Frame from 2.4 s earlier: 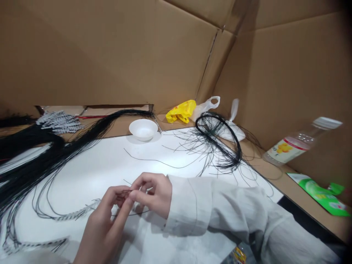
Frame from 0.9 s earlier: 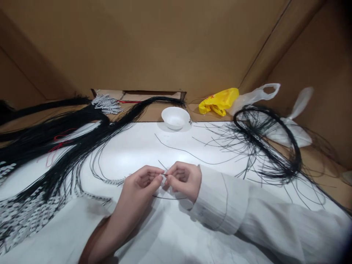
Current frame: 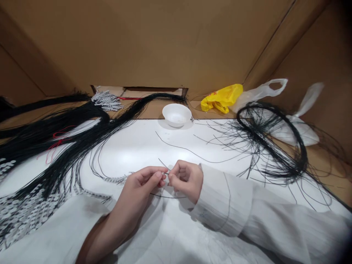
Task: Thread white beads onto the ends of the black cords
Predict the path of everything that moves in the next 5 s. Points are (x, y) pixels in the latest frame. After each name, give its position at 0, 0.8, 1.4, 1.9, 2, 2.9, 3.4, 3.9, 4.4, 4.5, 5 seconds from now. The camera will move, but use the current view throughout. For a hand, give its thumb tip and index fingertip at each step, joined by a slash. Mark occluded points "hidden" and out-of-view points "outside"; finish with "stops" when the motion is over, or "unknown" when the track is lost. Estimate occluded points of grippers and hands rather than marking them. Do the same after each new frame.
black cord being threaded with white beads: (169, 197) (169, 197) (169, 197) (168, 197) (168, 197) (170, 197) (170, 197) (170, 198) (197, 193) (196, 188) (193, 185)
left hand: (164, 173)/(168, 171) (166, 173)/(168, 171) (165, 174)/(169, 173) (165, 173)/(168, 171) (165, 173)/(167, 171) (165, 176)/(168, 173) (162, 179)/(163, 173) (158, 182)/(157, 183) (159, 175)/(161, 175) (158, 175)/(160, 175) (158, 172)/(160, 171)
right hand: (169, 177)/(172, 180) (169, 178)/(172, 181) (168, 179)/(171, 181) (168, 180)/(170, 181) (168, 180)/(170, 181) (169, 180)/(171, 183) (166, 180)/(168, 182) (169, 188)/(165, 184) (180, 129)/(182, 131) (175, 129)/(178, 130) (176, 123)/(178, 125)

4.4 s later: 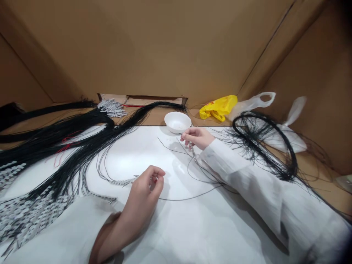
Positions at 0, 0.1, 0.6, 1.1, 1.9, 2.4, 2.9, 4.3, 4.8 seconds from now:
black cord being threaded with white beads: (198, 195) (197, 191) (194, 187) (182, 194) (187, 192) (186, 190) (187, 190) (175, 200) (173, 202)
left hand: (162, 178)/(164, 178) (162, 177)/(163, 178) (161, 175)/(163, 174) (164, 172)/(165, 160) (166, 171)/(165, 179) (169, 175)/(165, 181) (171, 176)/(166, 180) (161, 169)/(158, 164) (151, 163)/(153, 159)
right hand: (181, 136)/(183, 137) (177, 135)/(180, 136) (178, 130)/(180, 132) (158, 150)/(163, 154) (176, 139)/(171, 135) (168, 144)/(167, 148) (163, 132)/(165, 136) (166, 163)/(166, 161) (171, 167)/(169, 162)

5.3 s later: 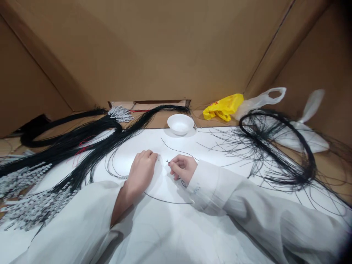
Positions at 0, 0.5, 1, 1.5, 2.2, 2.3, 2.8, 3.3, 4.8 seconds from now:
left hand: (156, 159)/(159, 157) (158, 161)/(158, 163) (160, 164)/(164, 161) (157, 163)/(160, 165) (165, 169)/(168, 172) (166, 170)/(169, 172) (166, 170)/(169, 170) (167, 170)/(169, 175) (165, 169)/(167, 174)
right hand: (170, 165)/(170, 167) (169, 170)/(166, 169) (170, 170)/(169, 169) (170, 170)/(170, 170) (168, 174)/(169, 175) stops

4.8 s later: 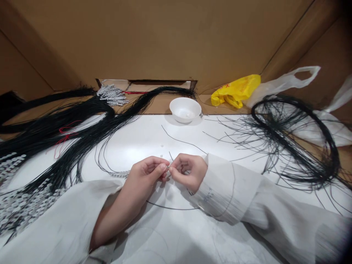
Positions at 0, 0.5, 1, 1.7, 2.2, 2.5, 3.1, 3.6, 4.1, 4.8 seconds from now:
left hand: (169, 165)/(170, 171) (169, 165)/(171, 170) (166, 165)/(170, 163) (167, 166)/(171, 163) (166, 168)/(170, 169) (162, 169)/(167, 167) (162, 157)/(165, 154) (160, 158)/(163, 160) (164, 169)/(167, 171) (169, 168)/(170, 170)
right hand: (171, 171)/(172, 172) (170, 171)/(172, 173) (169, 167)/(171, 169) (167, 166)/(169, 167) (166, 168)/(171, 168) (166, 171)/(167, 170) (175, 158)/(175, 159) (176, 166)/(172, 166) (170, 169)/(172, 171) (170, 171)/(173, 172)

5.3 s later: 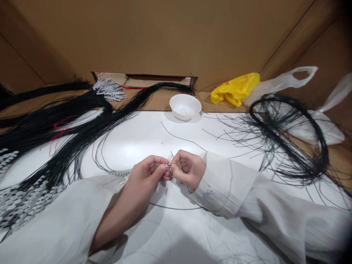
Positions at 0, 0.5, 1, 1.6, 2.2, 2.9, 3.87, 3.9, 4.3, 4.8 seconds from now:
left hand: (170, 165)/(171, 169) (169, 166)/(171, 169) (169, 166)/(170, 169) (168, 170)/(169, 172) (164, 172)/(172, 168) (161, 171)/(165, 165) (162, 149)/(165, 146) (163, 148)/(165, 145) (161, 162)/(156, 163) (168, 167)/(166, 170)
right hand: (170, 168)/(173, 169) (171, 168)/(173, 171) (171, 169)/(173, 170) (170, 172)/(174, 172) (168, 170)/(170, 168) (168, 176)/(170, 173) (172, 169)/(170, 166) (173, 169)/(170, 166) (173, 170)/(167, 165) (172, 171)/(172, 169)

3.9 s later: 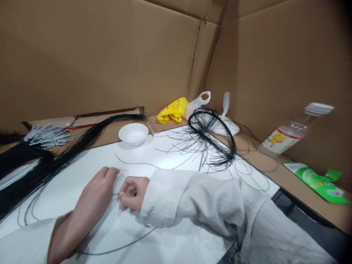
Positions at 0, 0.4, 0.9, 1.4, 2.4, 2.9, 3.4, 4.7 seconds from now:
left hand: (116, 180)/(119, 176) (111, 197)/(110, 199) (116, 199)/(117, 204) (117, 196)/(119, 202) (119, 197)/(122, 200) (119, 197)/(122, 200) stops

